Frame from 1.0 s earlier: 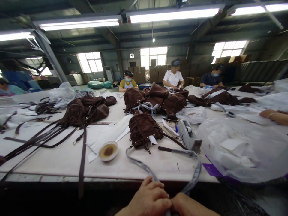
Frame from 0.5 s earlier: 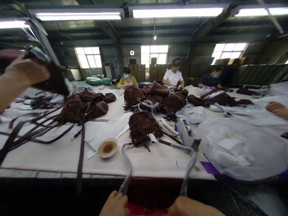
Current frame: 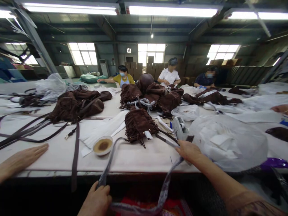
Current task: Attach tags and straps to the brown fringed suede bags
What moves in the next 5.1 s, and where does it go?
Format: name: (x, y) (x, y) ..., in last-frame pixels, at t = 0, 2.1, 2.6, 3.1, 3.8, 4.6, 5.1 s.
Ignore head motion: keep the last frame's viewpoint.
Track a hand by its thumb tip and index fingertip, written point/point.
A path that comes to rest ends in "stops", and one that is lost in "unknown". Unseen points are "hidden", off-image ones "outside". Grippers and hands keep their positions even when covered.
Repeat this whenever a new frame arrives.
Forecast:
brown strap in clear plastic sleeve: (144, 211) (126, 183) (131, 185) (132, 184) (134, 185) (139, 189) (133, 192)

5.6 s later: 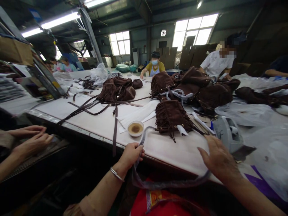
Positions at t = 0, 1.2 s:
brown strap in clear plastic sleeve: (164, 184) (154, 168)
left hand: (145, 145)/(144, 150) (137, 144)/(137, 145)
right hand: (198, 148)/(201, 138) (190, 161)/(187, 163)

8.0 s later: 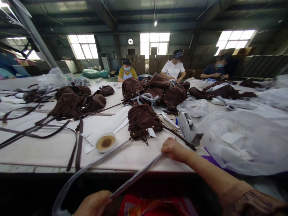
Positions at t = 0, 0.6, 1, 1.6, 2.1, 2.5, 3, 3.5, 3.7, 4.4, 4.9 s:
brown strap in clear plastic sleeve: (118, 192) (75, 185) (72, 193) (63, 203) (106, 200) (65, 208) (71, 197) (70, 199) (70, 199) (72, 196) (74, 193)
left hand: (111, 197)/(110, 207) (157, 183)/(161, 188) (151, 187)/(150, 201) (147, 193)/(147, 205) (98, 211)/(99, 213) (150, 177)/(152, 175) (151, 172)/(155, 174) (148, 165)/(151, 168) (150, 168)/(152, 171) (152, 163)/(154, 163) (154, 162)/(154, 164)
right hand: (165, 152)/(165, 156) (155, 181)/(154, 178) (163, 167)/(163, 171) (158, 187)/(151, 179) unknown

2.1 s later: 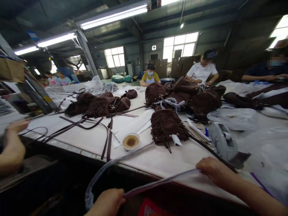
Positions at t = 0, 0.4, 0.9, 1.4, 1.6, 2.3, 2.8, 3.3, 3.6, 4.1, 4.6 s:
brown strap in clear plastic sleeve: (130, 193) (103, 187) (106, 179) (105, 181) (105, 181) (106, 179) (107, 177) (107, 178) (107, 180) stops
left hand: (124, 200)/(124, 202) (175, 185)/(177, 184) (175, 180)/(178, 184) (172, 172)/(174, 176) (174, 176)/(176, 179) (176, 171)/(178, 172) (178, 171)/(178, 173) (177, 169)/(177, 172) (174, 173)/(174, 172) (170, 170)/(170, 172) (170, 169)/(170, 173)

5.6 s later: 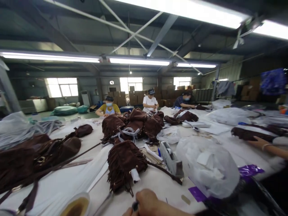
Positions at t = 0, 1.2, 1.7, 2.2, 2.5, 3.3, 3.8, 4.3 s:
brown strap in clear plastic sleeve: (135, 206) outside outside outside outside outside outside outside

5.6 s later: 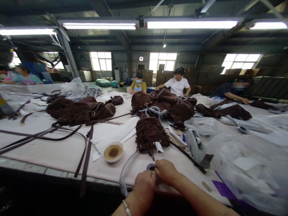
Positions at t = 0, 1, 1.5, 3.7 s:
left hand: (152, 181)/(154, 180) (148, 183)/(151, 181) (144, 179)/(148, 178) unknown
right hand: (157, 169)/(158, 169) (153, 170)/(156, 168) (152, 169)/(153, 168) (170, 136)/(172, 136)

